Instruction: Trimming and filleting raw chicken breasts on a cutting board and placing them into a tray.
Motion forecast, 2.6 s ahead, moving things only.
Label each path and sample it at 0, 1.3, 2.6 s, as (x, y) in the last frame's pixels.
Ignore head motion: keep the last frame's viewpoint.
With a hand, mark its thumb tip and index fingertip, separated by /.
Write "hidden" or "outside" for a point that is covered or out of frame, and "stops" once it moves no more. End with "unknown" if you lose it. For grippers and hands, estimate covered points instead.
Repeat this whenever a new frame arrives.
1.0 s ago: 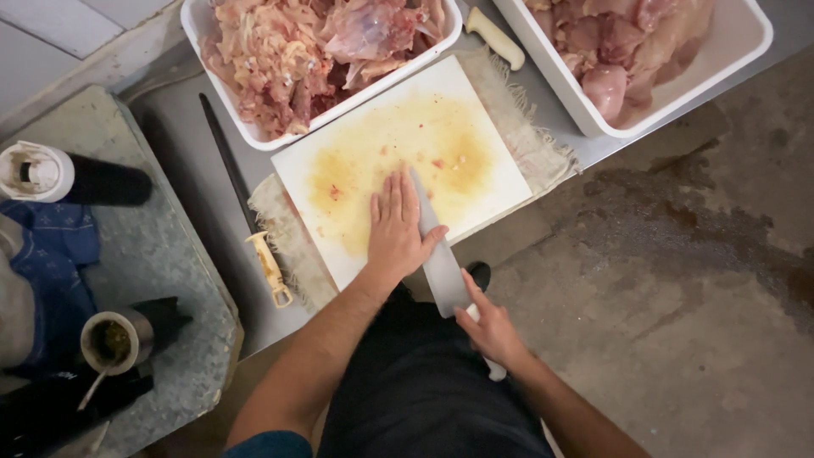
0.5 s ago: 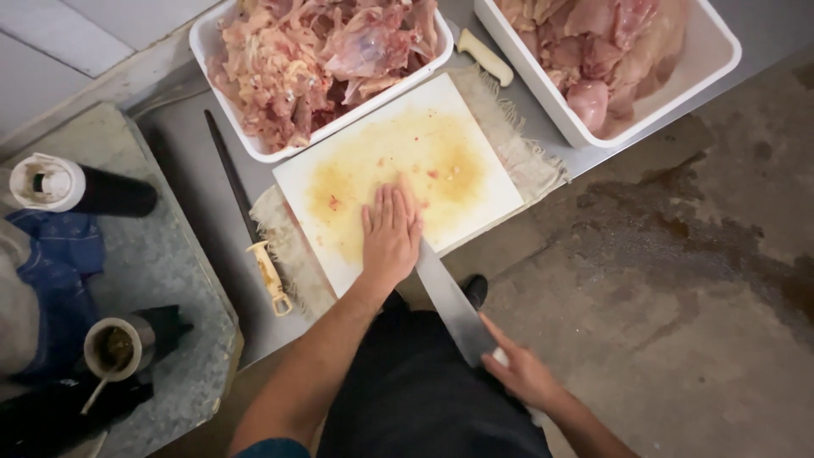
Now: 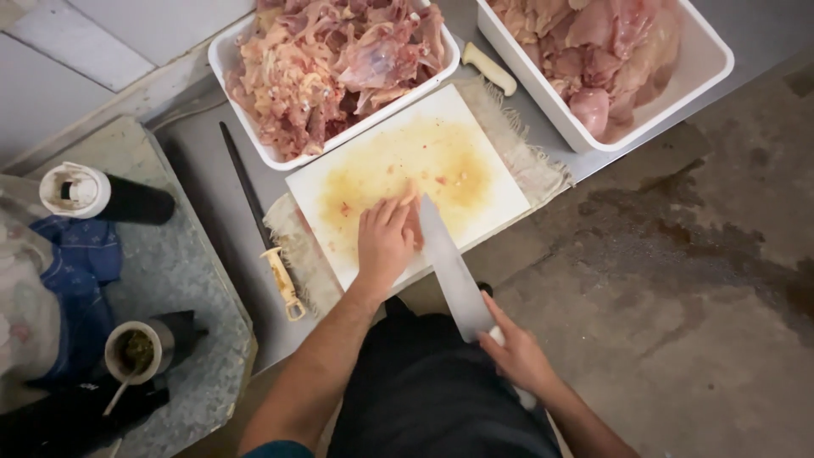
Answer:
large knife with white handle: (467, 303) (451, 304) (593, 321)
raw chicken breast piece: (407, 219) (391, 219) (487, 144)
left hand: (401, 227)/(406, 204) (395, 232)/(391, 209) (490, 143)/(482, 162)
right hand: (483, 335)/(485, 291) (467, 335)/(469, 291) (604, 364)/(622, 323)

